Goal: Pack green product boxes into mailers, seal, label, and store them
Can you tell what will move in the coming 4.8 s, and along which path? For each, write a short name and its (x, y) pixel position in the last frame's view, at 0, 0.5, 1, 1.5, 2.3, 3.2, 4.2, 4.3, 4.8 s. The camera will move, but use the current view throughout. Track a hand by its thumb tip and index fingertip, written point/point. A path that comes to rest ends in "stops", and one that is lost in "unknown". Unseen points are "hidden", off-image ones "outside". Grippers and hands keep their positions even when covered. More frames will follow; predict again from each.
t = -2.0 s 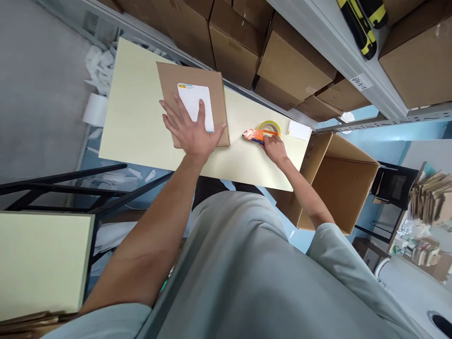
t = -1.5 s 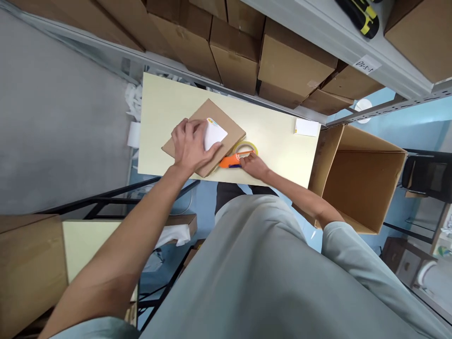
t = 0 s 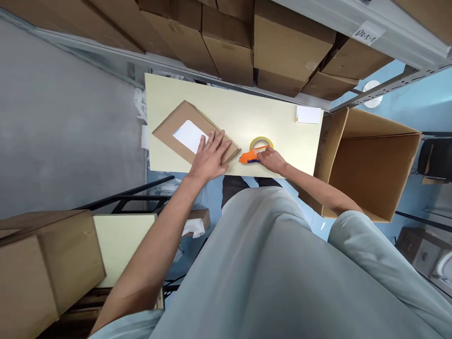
small brown cardboard mailer box: (194, 137) (195, 141) (203, 142) (206, 146) (197, 148) (197, 148) (206, 145) stops
orange and blue tape dispenser: (256, 153) (253, 170) (289, 158) (255, 135) (257, 52) outside hidden hidden hidden
left hand: (231, 164)/(233, 143) (233, 149)/(206, 132) (233, 159)/(217, 137) (243, 157)/(222, 139) (231, 97)/(227, 83) (222, 27)/(224, 30) (220, 149)/(222, 150) stops
right hand: (262, 157)/(259, 155) (258, 176)/(254, 173) (286, 166)/(291, 164) (254, 145)/(255, 141) (247, 71)/(263, 62) outside (234, 152)/(235, 142) (234, 151)/(232, 145) unknown

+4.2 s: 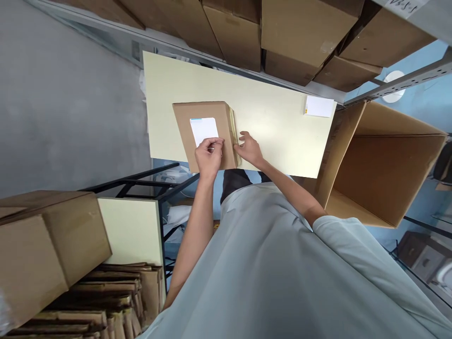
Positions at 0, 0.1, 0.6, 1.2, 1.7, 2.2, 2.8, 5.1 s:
small brown cardboard mailer box: (206, 135) (206, 135) (205, 136) (200, 137) (211, 132) (231, 126) (234, 125) (251, 122)
left hand: (220, 140)/(222, 142) (220, 140)/(222, 142) (221, 140)/(222, 142) (214, 125)/(217, 123) (203, 91)/(201, 93) (218, 120)/(209, 116) (220, 122)/(207, 118) (305, 123)/(299, 111)

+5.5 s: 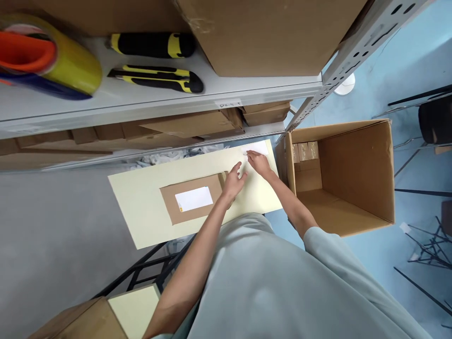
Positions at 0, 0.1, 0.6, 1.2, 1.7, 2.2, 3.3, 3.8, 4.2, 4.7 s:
white adhesive shipping label: (257, 149) (255, 149) (275, 141) (298, 157) (223, 196) (123, 263) (58, 261) (93, 248) (111, 261) (132, 250)
label backing paper: hidden hidden hidden hidden hidden hidden hidden hidden (109, 253) (117, 237)
left hand: (246, 172)/(242, 161) (249, 168)/(246, 157) (262, 162)/(265, 147) (269, 162)/(269, 149) (214, 209)/(216, 216) (95, 268)/(121, 258) (63, 295)/(88, 281) (84, 285)/(105, 272) (108, 269)/(121, 261) (124, 259)/(133, 254)
right hand: (250, 157)/(244, 157) (251, 153)/(247, 153) (282, 141)/(280, 148) (304, 162)/(299, 162) (221, 211)/(220, 211) (131, 253)/(152, 248) (35, 276)/(107, 265) (80, 256)/(136, 249) (121, 247)/(138, 239) (146, 243)/(152, 243)

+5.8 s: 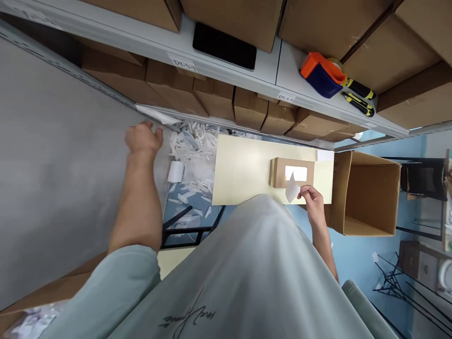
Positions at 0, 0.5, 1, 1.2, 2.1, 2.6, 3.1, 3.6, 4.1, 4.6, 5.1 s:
white adhesive shipping label: (292, 189) (300, 178) (302, 179) (307, 177) (295, 183) (299, 186) (302, 180) (301, 181) (295, 171) stops
right hand: (302, 190)/(300, 195) (307, 183)/(305, 187) (305, 184)/(303, 188) (313, 181)/(312, 185) (299, 200)/(298, 202) (306, 187)/(306, 189) (312, 188)/(310, 192) (309, 176)/(309, 178) (298, 166)/(301, 168) (297, 164)/(297, 166) (299, 164)/(296, 163)

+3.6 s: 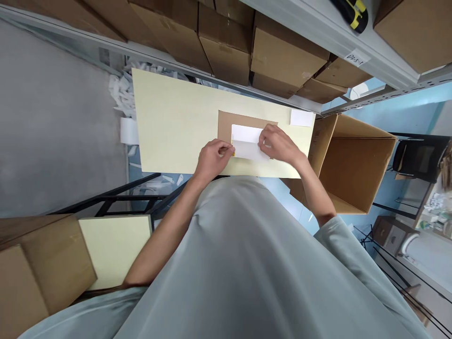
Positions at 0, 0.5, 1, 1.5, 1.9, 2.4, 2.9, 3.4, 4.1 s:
small brown cardboard mailer box: (247, 134) (247, 134) (247, 134) (247, 134) (247, 134) (247, 134) (246, 137) (252, 159) (320, 223)
white adhesive shipping label: (249, 150) (249, 137) (248, 136) (248, 137) (248, 136) (250, 138) (246, 137) (260, 145) (330, 212)
left hand: (232, 148)/(232, 151) (231, 138)/(232, 141) (230, 138)/(231, 141) (235, 140)/(233, 139) (255, 150)/(250, 134) (251, 144)/(244, 127) (232, 143)/(217, 129) (232, 167)/(227, 153) (304, 229)/(304, 205)
right hand: (261, 143)/(260, 146) (256, 130)/(258, 133) (256, 127)/(256, 131) (257, 127)/(255, 126) (242, 145)/(242, 131) (256, 142)/(259, 128) (268, 146)/(276, 137) unknown

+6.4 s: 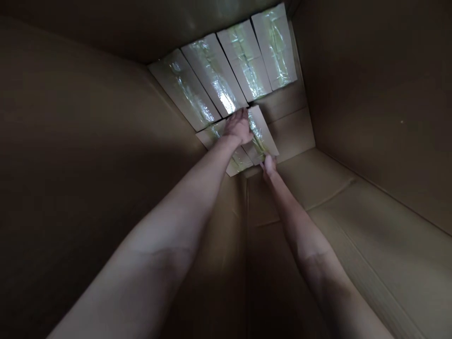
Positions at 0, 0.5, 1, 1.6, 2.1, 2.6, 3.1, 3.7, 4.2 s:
left hand: (257, 131)/(247, 111) (256, 170)/(251, 154) unknown

